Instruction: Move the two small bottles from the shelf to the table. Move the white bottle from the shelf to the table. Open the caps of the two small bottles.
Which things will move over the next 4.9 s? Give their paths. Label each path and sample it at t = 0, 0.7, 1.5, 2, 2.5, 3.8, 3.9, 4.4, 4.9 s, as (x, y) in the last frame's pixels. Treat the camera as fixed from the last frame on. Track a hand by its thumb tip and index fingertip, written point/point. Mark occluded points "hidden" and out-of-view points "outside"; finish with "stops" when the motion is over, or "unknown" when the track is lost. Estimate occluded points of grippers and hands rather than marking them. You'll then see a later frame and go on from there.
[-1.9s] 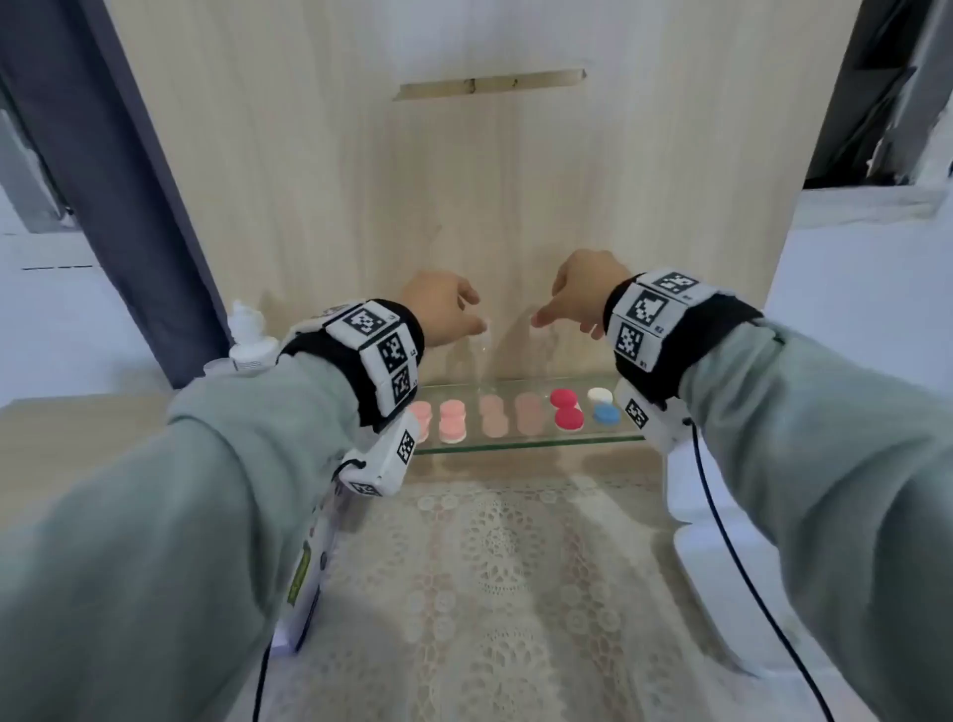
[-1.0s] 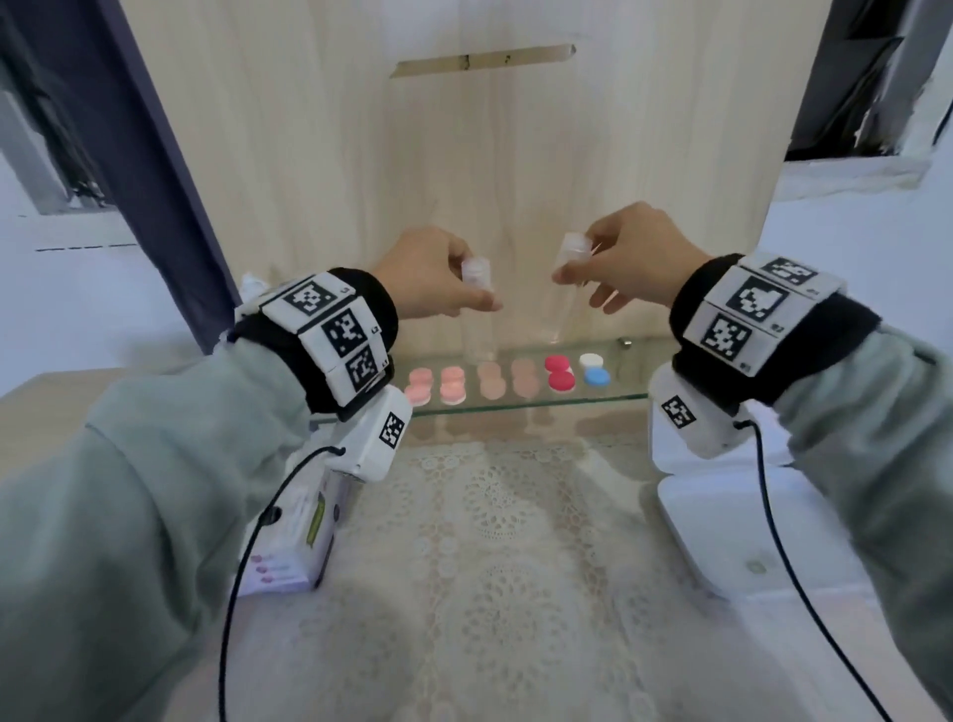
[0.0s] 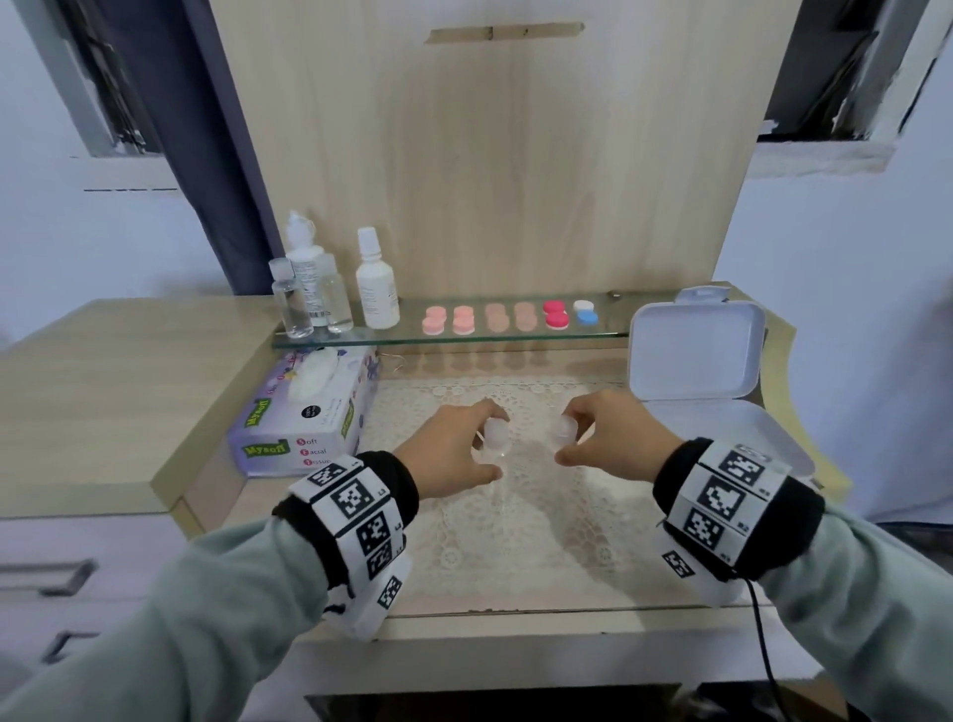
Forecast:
white dropper bottle: (377, 289) (377, 289) (377, 289) (384, 285) (389, 289) (386, 462) (387, 463) (375, 423) (375, 423)
white bottle cap: (368, 241) (368, 241) (368, 241) (376, 240) (380, 243) (380, 412) stops
left hand: (508, 468)/(511, 415) (471, 464)/(472, 421) (387, 327)/(370, 286) (388, 301)/(362, 275) (402, 288)/(371, 266) (398, 470)/(386, 428) (398, 471)/(385, 430) (467, 403)/(453, 350) (581, 439)/(579, 403)
right hand: (552, 455)/(567, 441) (567, 488)/(568, 434) (574, 535)/(556, 456) (576, 529)/(561, 461) (576, 527)/(561, 454) (576, 534)/(565, 463) (575, 534)/(566, 462) (568, 480)/(566, 422) (557, 468)/(560, 443)

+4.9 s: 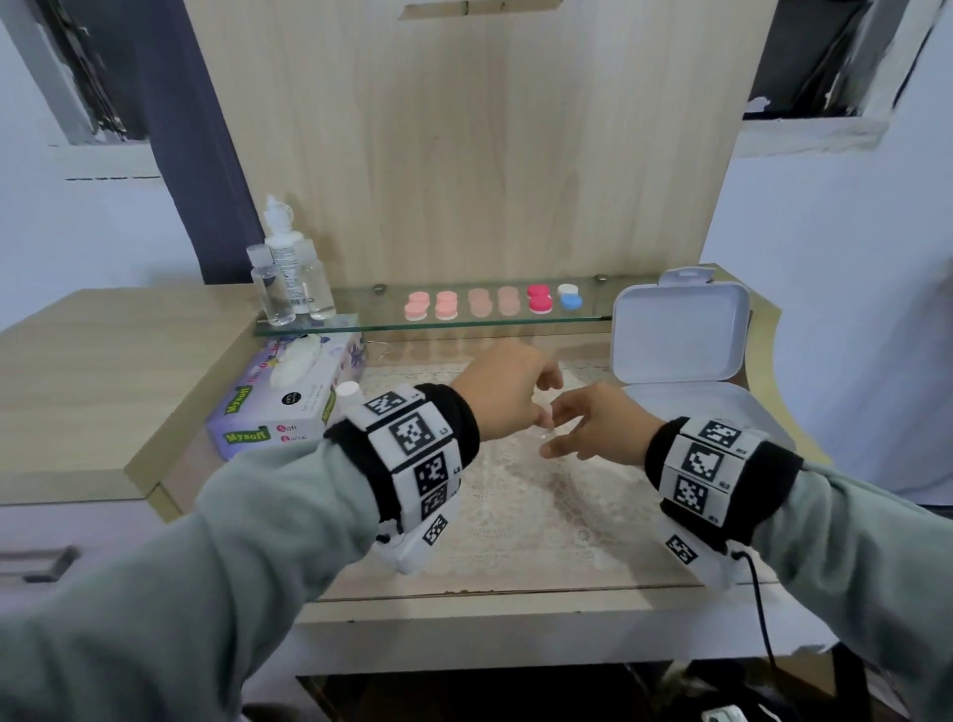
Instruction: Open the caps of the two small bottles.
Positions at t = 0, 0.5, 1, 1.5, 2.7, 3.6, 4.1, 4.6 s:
small translucent cap: (545, 402) (546, 414) (547, 409) (551, 399) (555, 393) (539, 510) (538, 520) (538, 520)
left hand: (557, 422)/(557, 386) (545, 416)/(557, 408) (569, 420)/(518, 414) (564, 406)/(563, 385) (574, 384)/(540, 381) (546, 522)/(554, 495) (563, 450)/(554, 438) (476, 427)/(493, 402)
right hand: (536, 451)/(540, 426) (539, 454)/(543, 436) (534, 454)/(551, 443) (542, 450)/(556, 435) (541, 449)/(557, 430) (554, 449)/(550, 423) (569, 448)/(564, 401) (516, 407)/(512, 375)

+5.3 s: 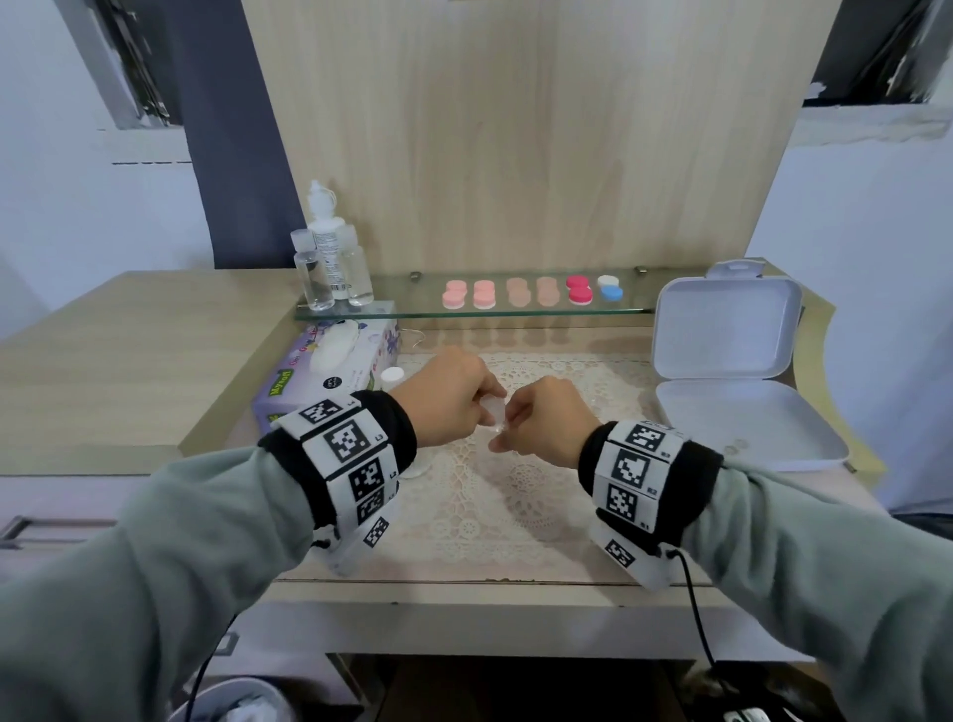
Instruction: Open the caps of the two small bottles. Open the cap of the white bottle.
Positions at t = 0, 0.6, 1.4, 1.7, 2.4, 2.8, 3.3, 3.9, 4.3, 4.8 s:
small clear bottle: (496, 442) (497, 443) (508, 441) (507, 441) (510, 439) (516, 439) (517, 441) (504, 446) stops
small translucent cap: (494, 409) (496, 406) (504, 400) (502, 403) (501, 391) (487, 477) (499, 507) (497, 515) stops
left hand: (494, 414)/(503, 390) (520, 417)/(492, 408) (522, 395)/(509, 388) (511, 412)/(515, 390) (521, 393)/(495, 383) (492, 503)/(506, 477) (506, 530)/(509, 496) (491, 447)/(490, 429) (399, 380)/(414, 363) (391, 380)/(414, 364)
right hand: (487, 446)/(504, 434) (485, 445)/(510, 439) (495, 446)/(521, 435) (493, 446)/(515, 432) (496, 444)/(520, 431) (501, 439)/(517, 416) (506, 443)/(517, 417) (510, 438)/(525, 411) (421, 405)/(427, 390) (392, 424)/(410, 394)

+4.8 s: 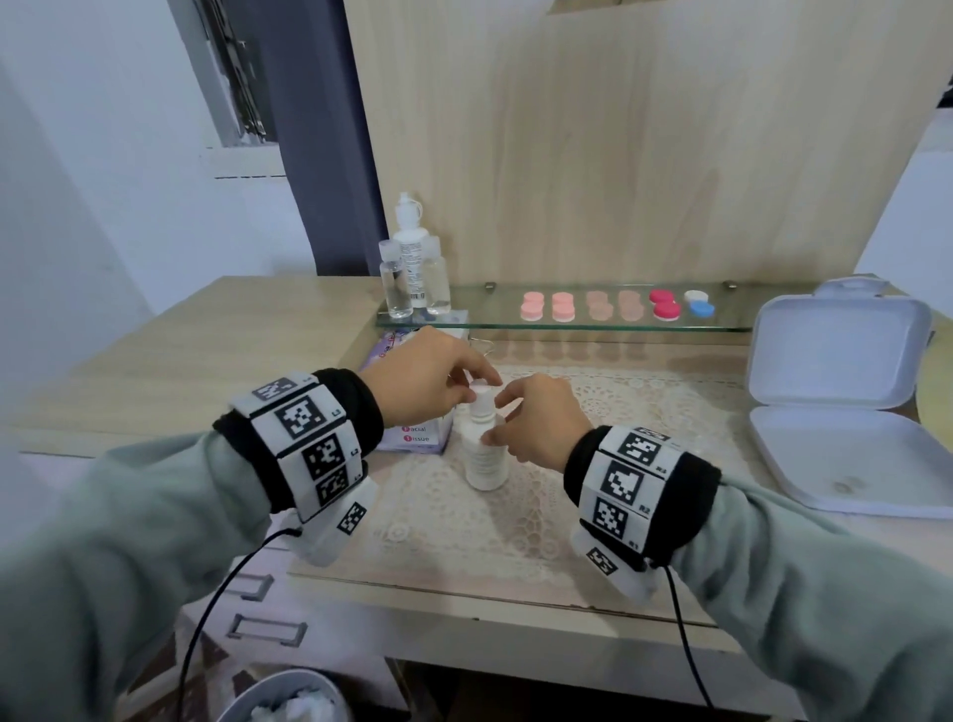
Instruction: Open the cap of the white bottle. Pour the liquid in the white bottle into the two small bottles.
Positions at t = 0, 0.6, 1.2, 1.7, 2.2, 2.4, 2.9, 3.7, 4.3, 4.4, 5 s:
small clear bottle: hidden hidden hidden hidden hidden hidden (678, 478) (689, 462) (676, 421) (675, 420) (716, 370)
white dropper bottle: (484, 450) (479, 441) (480, 439) (478, 441) (480, 387) (507, 361) (635, 304) (948, 384) (884, 397) (875, 398) (884, 375)
white bottle cap: (482, 399) (481, 401) (479, 396) (454, 377) (434, 473) (460, 493) (465, 499) hidden hidden hidden hidden
left hand: (479, 391)/(501, 376) (498, 379)/(468, 384) (484, 391)/(501, 379) (478, 367)/(446, 379) (448, 470)/(446, 456) (465, 488)/(469, 470) (523, 443)/(523, 433) (700, 462)/(684, 418) (720, 433)/(687, 373) (721, 436)/(675, 383) (739, 356)/(751, 345)
right hand: (476, 435)/(491, 406) (478, 430)/(489, 415) (476, 433)/(490, 415) (462, 463)/(488, 419) (460, 407)/(492, 386) (486, 370)/(516, 352) (593, 309)/(614, 277) (823, 385)/(832, 348) (762, 404)/(811, 361) (760, 404)/(807, 364) (763, 379)/(795, 348)

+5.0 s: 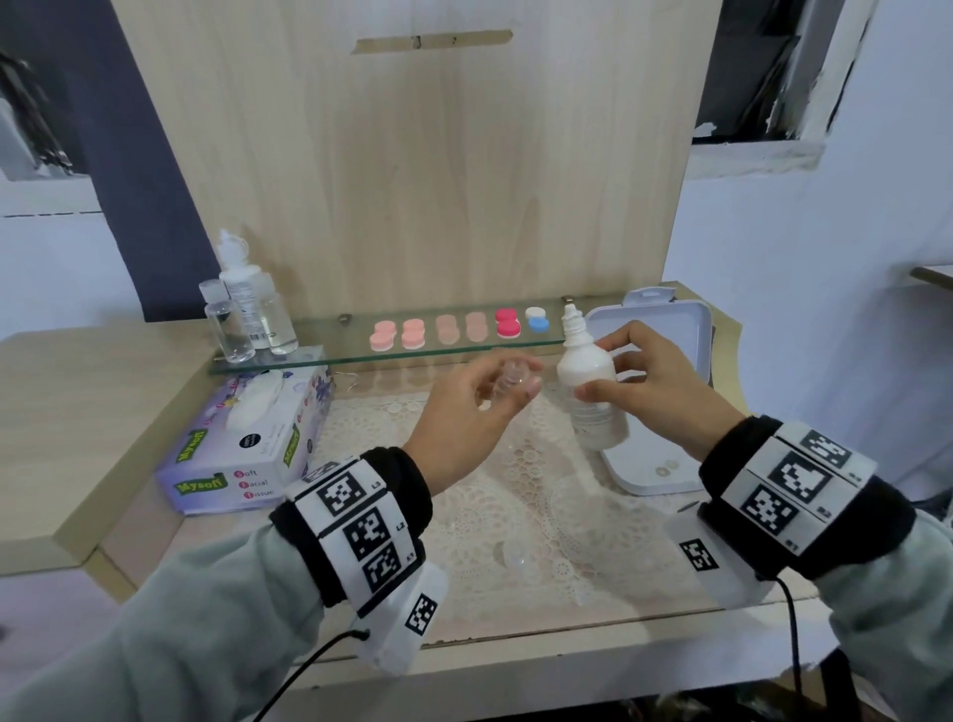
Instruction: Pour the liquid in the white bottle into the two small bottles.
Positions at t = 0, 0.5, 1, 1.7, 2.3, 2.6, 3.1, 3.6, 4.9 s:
small clear bottle: (506, 390) (500, 388) (510, 423) (529, 436) (532, 443) (531, 442) (530, 446) (529, 445) (527, 467)
white dropper bottle: (591, 389) (613, 393) (613, 351) (598, 326) (598, 328) (594, 323) (595, 324) (597, 328) (619, 375)
left hand: (538, 372)/(548, 361) (528, 408)/(511, 343) (533, 429)/(528, 393) (544, 443)/(542, 404) (547, 446)/(544, 404) (545, 444)/(545, 403) (546, 452)/(546, 409) (545, 454)/(547, 414) (541, 463)/(533, 432)
right hand: (568, 389)/(590, 358) (590, 390)/(589, 358) (597, 357)/(593, 328) (628, 231)/(595, 293) (667, 220)/(595, 292) (659, 213)/(596, 282) (653, 219)/(595, 279) (648, 229)/(601, 294) (636, 329)/(627, 346)

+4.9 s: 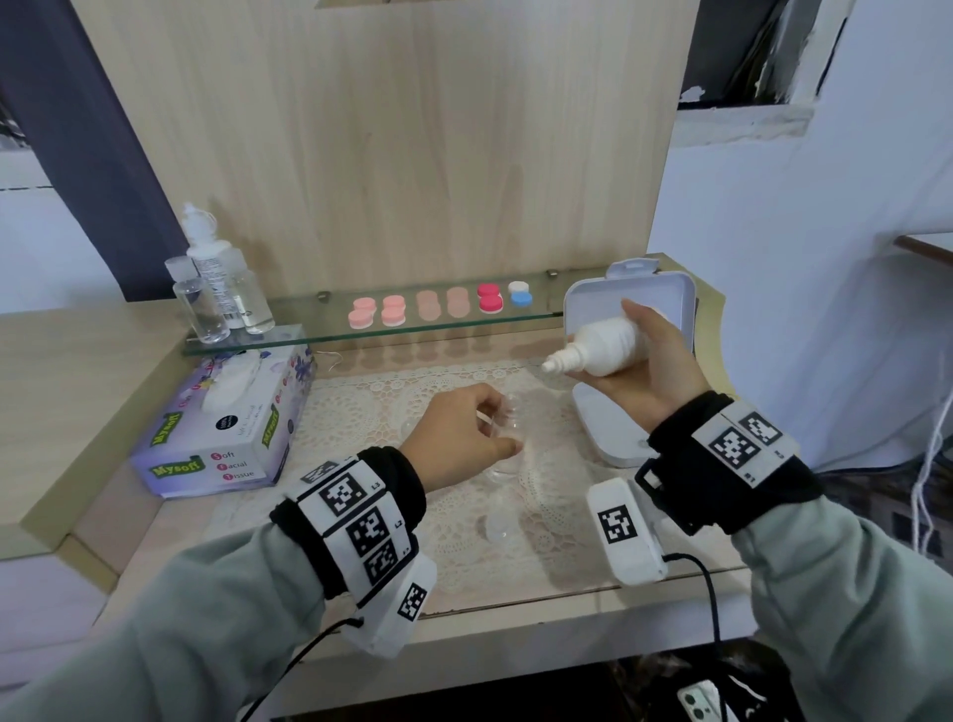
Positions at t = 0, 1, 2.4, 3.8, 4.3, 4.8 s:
small clear bottle: hidden (419, 457) (456, 431) (462, 443) (461, 444) (453, 443)
small clear bottle: (506, 442) (472, 462) stops
white dropper bottle: (600, 348) (548, 337) (511, 310) (513, 316) (512, 319) (530, 320)
left hand: (523, 438)/(515, 407) (413, 454)/(399, 396) (484, 442)/(473, 411) (485, 448)/(474, 416) (485, 448)/(473, 413) (479, 440)/(467, 411)
right hand: (618, 301)/(608, 318) (565, 288)/(547, 305) (564, 210)/(505, 279) (525, 247)/(507, 282) (526, 249)/(505, 286) (587, 242)/(532, 283)

